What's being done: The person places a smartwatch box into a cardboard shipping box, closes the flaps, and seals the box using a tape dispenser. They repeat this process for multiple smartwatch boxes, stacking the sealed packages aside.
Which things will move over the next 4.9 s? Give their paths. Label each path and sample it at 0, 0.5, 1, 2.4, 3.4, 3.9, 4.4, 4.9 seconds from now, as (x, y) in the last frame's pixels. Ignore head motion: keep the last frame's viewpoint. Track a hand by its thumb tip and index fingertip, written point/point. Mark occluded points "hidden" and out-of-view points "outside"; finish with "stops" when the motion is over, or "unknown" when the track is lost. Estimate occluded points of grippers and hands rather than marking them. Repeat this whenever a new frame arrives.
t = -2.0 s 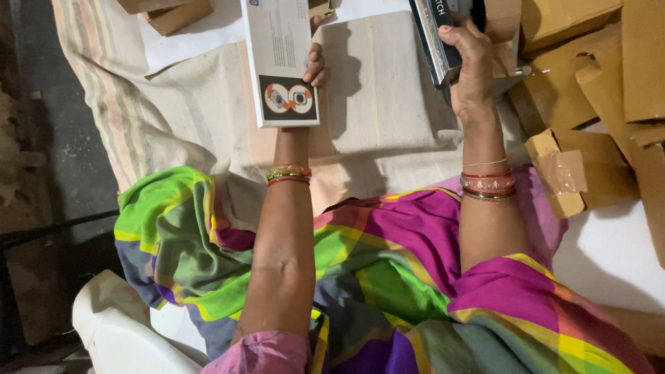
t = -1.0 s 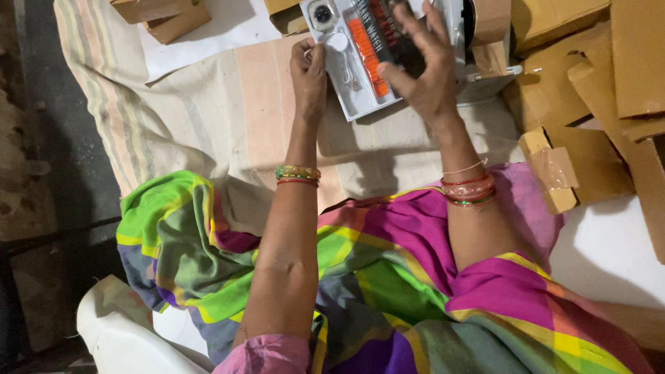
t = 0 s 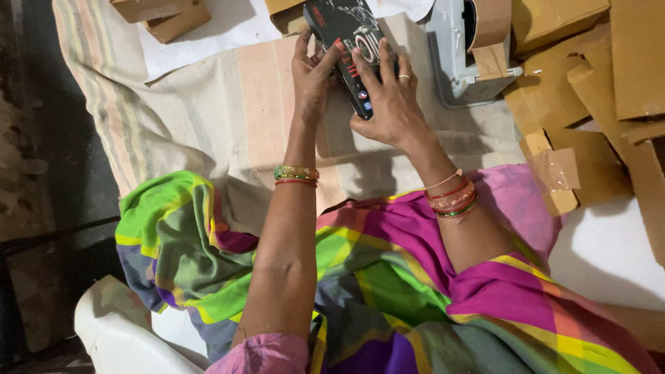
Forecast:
black ULTRA smartwatch box lid: (351, 50) (358, 45) (397, 38) (386, 35) (464, 15) (436, 46) (426, 63) (405, 64)
brown cardboard shipping box: (285, 14) (285, 14) (285, 14) (328, 5) (309, 67) (306, 69) (305, 71) (313, 70)
left hand: (337, 45)/(312, 22) (327, 44)/(309, 23) (319, 38)/(314, 27) (333, 63)/(320, 41) (358, 40)/(322, 33) (357, 29)/(336, 35) (348, 21)/(333, 32) (372, 111)/(349, 14)
right hand: (355, 123)/(355, 48) (381, 81)/(389, 67) (436, 55)/(428, 53) (369, 95)/(419, 36) outside (503, 5)/(506, 5) (479, 19)/(484, 10) (448, 30)/(460, 23)

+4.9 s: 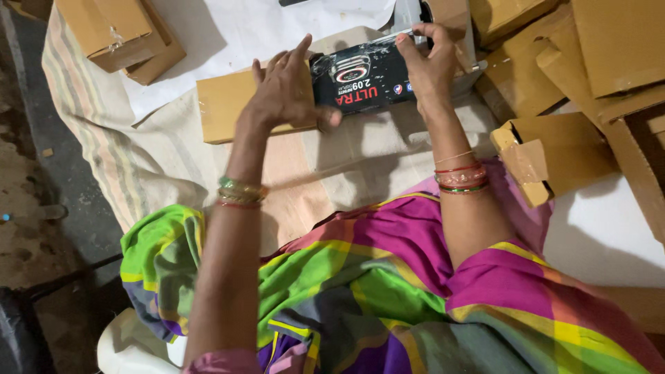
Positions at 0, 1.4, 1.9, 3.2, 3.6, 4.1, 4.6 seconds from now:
black ULTRA smartwatch box lid: (366, 77) (330, 40) (333, 43) hidden hidden hidden hidden
brown cardboard shipping box: (257, 103) (338, 65) (338, 76) (332, 77) (340, 76) stops
left hand: (338, 126)/(303, 38) (386, 73)/(276, 16) (329, 59)/(292, 31) (305, 50)/(299, 32) (323, 48)/(308, 32) (321, 51)/(308, 35) (336, 43)/(315, 28)
right hand: (400, 39)/(412, 31) (353, 57)/(355, 37) (394, 38)/(405, 13) (341, 77)/(347, 49) (336, 58)/(361, 45) (337, 55)/(360, 40) (357, 51)/(377, 34)

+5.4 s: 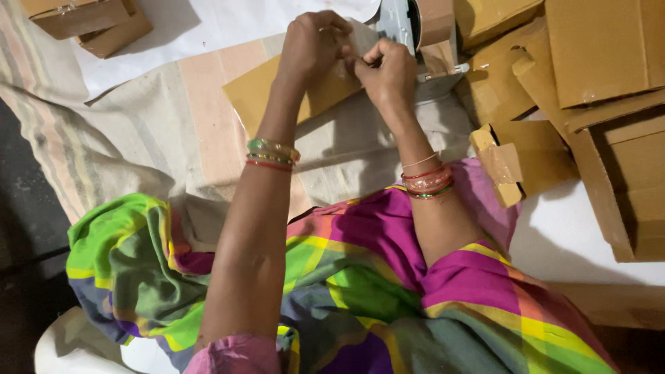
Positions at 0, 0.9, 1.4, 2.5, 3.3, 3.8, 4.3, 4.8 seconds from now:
brown cardboard shipping box: (293, 88) (299, 84) (300, 85) (300, 84) (302, 89) stops
strip of brown tape: hidden hidden (436, 58) (445, 86) (364, 71) (354, 59) (360, 64) (355, 60)
left hand: (345, 47)/(344, 28) (353, 99)/(353, 56) (352, 103)/(355, 56) (351, 100)/(352, 60) (364, 88)/(327, 23) (364, 87)/(330, 27) (367, 89)/(332, 24) (364, 89)/(352, 40)
right hand: (361, 64)/(370, 64) (380, 95)/(372, 77) (437, 55)/(439, 67) (442, 87)/(447, 90) (359, 59)/(360, 47) (365, 56)/(369, 26) (373, 46)/(379, 12) (362, 54)/(374, 29)

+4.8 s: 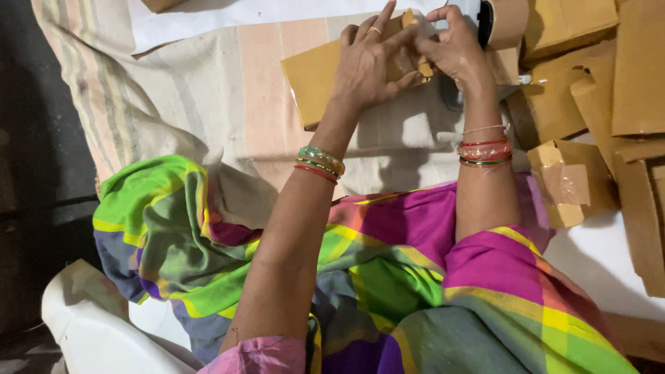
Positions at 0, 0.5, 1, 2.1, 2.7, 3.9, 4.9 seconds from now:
brown cardboard shipping box: (354, 70) (348, 70) (349, 71) (350, 71) (348, 74) (393, 52) (368, 57)
strip of brown tape: (407, 50) (404, 51) (404, 58) (403, 60) (401, 58) (409, 122) (413, 74)
left hand: (414, 82)/(413, 28) (410, 52)/(397, 33) (410, 30)/(386, 24) (413, 43)/(383, 24) (414, 35)/(384, 26) (359, 40)/outside (308, 42)/(293, 35)
right hand: (414, 44)/(430, 20) (413, 62)/(415, 53) (410, 63)/(413, 53) (410, 62)/(414, 61) (403, 59)/(421, 60) (391, 52)/outside (455, 31)/(448, 2)

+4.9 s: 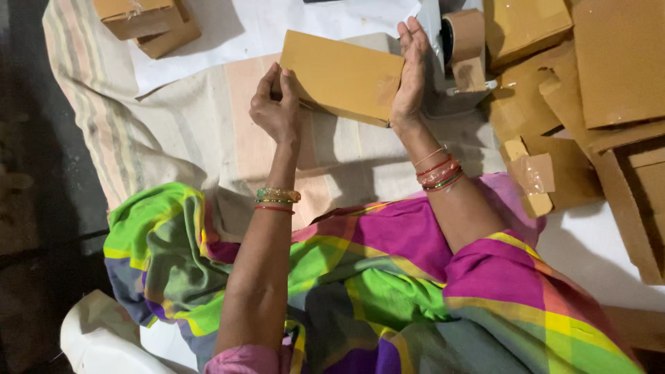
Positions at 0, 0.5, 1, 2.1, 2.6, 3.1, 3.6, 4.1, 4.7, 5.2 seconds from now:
brown cardboard shipping box: (342, 78) (336, 74) (331, 75) (332, 77) (336, 79) (326, 85) (329, 81) (322, 58) outside outside
strip of brown tape: (387, 89) (392, 77) (393, 76) (392, 79) (400, 80) (393, 72) (387, 64) (380, 55) hidden hidden
left hand: (284, 70)/(271, 65) (288, 80)/(276, 78) (312, 83)/(281, 77) (314, 83)/(281, 75) (313, 85)/(282, 75) (316, 72)/(278, 77) (319, 67)/(277, 73) (278, 52)/(282, 74) (196, 10)/(211, 9) outside
right hand: (420, 47)/(412, 21) (415, 36)/(397, 26) (410, 30)/(391, 40) (418, 35)/(383, 48) (425, 10)/(407, 30) (378, 30)/(377, 40) (368, 55)/(386, 43) (398, 29)/(401, 22) (410, 16)/outside (382, 35)/(406, 2)

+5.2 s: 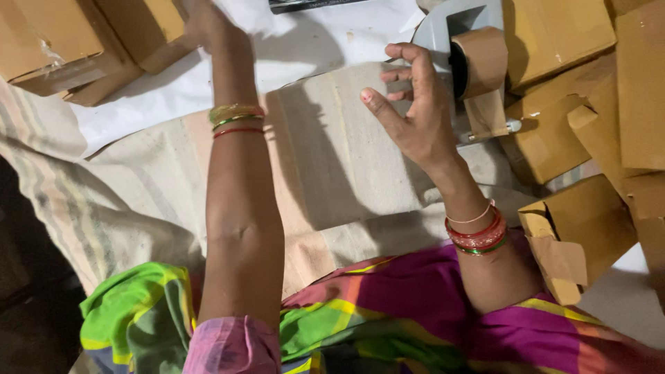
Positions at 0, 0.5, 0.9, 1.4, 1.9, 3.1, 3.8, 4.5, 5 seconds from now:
brown cardboard shipping box: (151, 29) (158, 52) stops
black ULTRA smartwatch box lid: (314, 4) (333, 1) (301, 78) (333, 139) (343, 149) (436, 147) (400, 143) (373, 198) (373, 198)
white moulded smartwatch tray: hidden hidden hidden (342, 160) (329, 130) (217, 128) (204, 163) (217, 165) (252, 168)
black watch strap: hidden hidden hidden hidden (319, 139) (330, 199) (330, 199) (319, 204) (363, 159)
smartwatch body: hidden hidden hidden hidden (372, 160) (267, 189) hidden hidden hidden
white paper leaflet: hidden hidden hidden hidden (337, 108) (334, 136) stops
left hand: outside outside (360, 135)/(348, 122) (316, 148)/(305, 119) (309, 136)/(277, 105) (224, 170)/(195, 149) (173, 191)/(174, 171) (183, 186)/(181, 167) (217, 176)/(207, 158)
right hand: (364, 94)/(391, 50) (376, 79)/(401, 39) (351, 114)/(383, 57) (338, 164)/(348, 101) (350, 148)/(348, 104) (429, 96)/(415, 80) (383, 117)/(406, 85) (327, 194)/(323, 158) (359, 132)/(366, 128)

